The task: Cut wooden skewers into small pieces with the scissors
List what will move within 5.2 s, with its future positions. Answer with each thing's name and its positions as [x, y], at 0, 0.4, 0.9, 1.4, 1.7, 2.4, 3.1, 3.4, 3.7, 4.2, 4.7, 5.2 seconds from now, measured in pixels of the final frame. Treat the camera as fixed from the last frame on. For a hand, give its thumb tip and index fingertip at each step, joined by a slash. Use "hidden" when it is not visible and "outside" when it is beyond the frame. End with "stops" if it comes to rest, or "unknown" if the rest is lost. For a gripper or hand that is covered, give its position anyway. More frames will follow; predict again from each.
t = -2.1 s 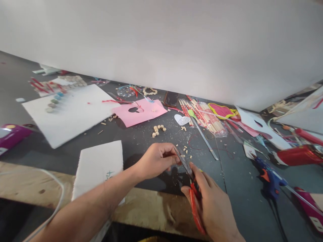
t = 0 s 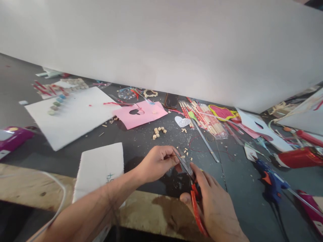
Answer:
red and yellow handled scissors: [194, 186] [193, 188] [195, 186] [193, 188] [191, 189] [195, 192] [194, 192] [195, 192] [194, 191] [195, 191] [195, 193] [197, 197]
right hand: [186, 190]/[191, 163] [186, 186]/[188, 165] [186, 184]/[190, 167] [186, 189]/[190, 166] [184, 187]/[188, 167] [187, 188]/[191, 166] [187, 183]/[186, 172] [187, 185]/[187, 170] [188, 188]/[191, 167] [187, 182]/[188, 171] [189, 184]/[185, 174] [189, 185]/[185, 175]

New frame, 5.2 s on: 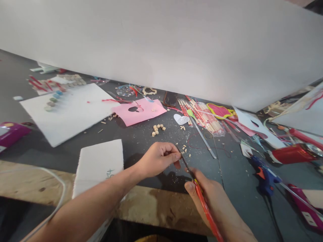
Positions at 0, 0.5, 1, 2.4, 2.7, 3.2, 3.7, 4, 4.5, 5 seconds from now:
red and yellow handled scissors: [197, 186] [193, 183] [194, 186] [230, 169] [230, 164] stops
wooden skewer: [174, 153] [172, 153] [173, 153] [175, 151] [174, 149] [159, 165] [161, 163] stops
left hand: [181, 155]/[179, 163] [182, 156]/[178, 162] [181, 154]/[179, 162] [179, 151]/[180, 153] [179, 149]/[177, 153] [183, 156]/[181, 158] [185, 159]/[181, 163] stops
right hand: [188, 179]/[184, 170] [185, 179]/[188, 165] [185, 178]/[186, 171] [230, 169]/[230, 164] [204, 150]/[203, 151] [193, 149]/[193, 151] [186, 162]/[182, 160] [186, 162]/[183, 159] [187, 163]/[184, 160] [187, 162]/[185, 166]

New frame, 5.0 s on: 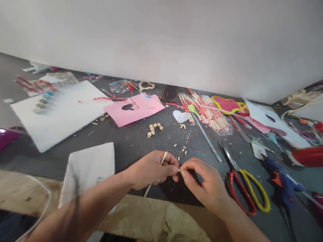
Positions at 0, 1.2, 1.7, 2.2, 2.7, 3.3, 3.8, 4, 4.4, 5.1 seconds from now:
red and yellow handled scissors: [237, 175] hidden [196, 199] [196, 196] [195, 195] [204, 199] [196, 196] [196, 195] [196, 195] [220, 178]
wooden skewer: [156, 174] [153, 175] [153, 175] [154, 176] [154, 175] [153, 174] [155, 173] [155, 172] [154, 173] [150, 166]
small cut piece of wooden skewer: [179, 170] [172, 171] hidden hidden hidden [172, 173] hidden hidden hidden [169, 158]
left hand: [183, 167]/[178, 171] [178, 162]/[174, 164] [179, 169]/[175, 166] [178, 176]/[175, 170] [175, 172]/[175, 169] [180, 166]/[174, 167] [175, 172]/[176, 166] [175, 172]/[176, 166] [181, 169]/[176, 170] [172, 154]/[168, 151]

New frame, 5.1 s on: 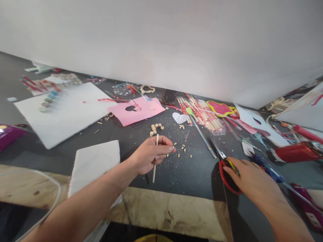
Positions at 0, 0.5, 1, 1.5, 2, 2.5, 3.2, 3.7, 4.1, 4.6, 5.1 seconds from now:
red and yellow handled scissors: [214, 169] [225, 160] stops
wooden skewer: [155, 159] [158, 164] [157, 157] [159, 162] [161, 166] [163, 167] [168, 164] [167, 165] [177, 156] [178, 158] [179, 159]
small cut piece of wooden skewer: [175, 149] [180, 148] [184, 148] [184, 148] [185, 149] [182, 150] [182, 153] [181, 154] [181, 154] [181, 157] [182, 156]
left hand: [174, 148]/[171, 146] [181, 158]/[177, 150] [168, 136]/[172, 137] [174, 145]/[177, 145] [178, 151]/[180, 152] [181, 153]/[184, 157] [181, 156]/[182, 161] [181, 156]/[179, 164] [181, 156]/[180, 163] [181, 161]/[179, 168] [180, 160]/[179, 163]

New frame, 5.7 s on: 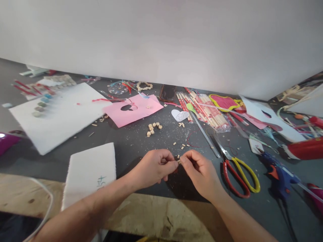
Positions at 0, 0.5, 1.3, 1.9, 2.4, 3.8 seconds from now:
right hand: [182, 157]/[182, 165] [182, 157]/[182, 165] [183, 155]/[179, 158] [180, 158]/[178, 159] stops

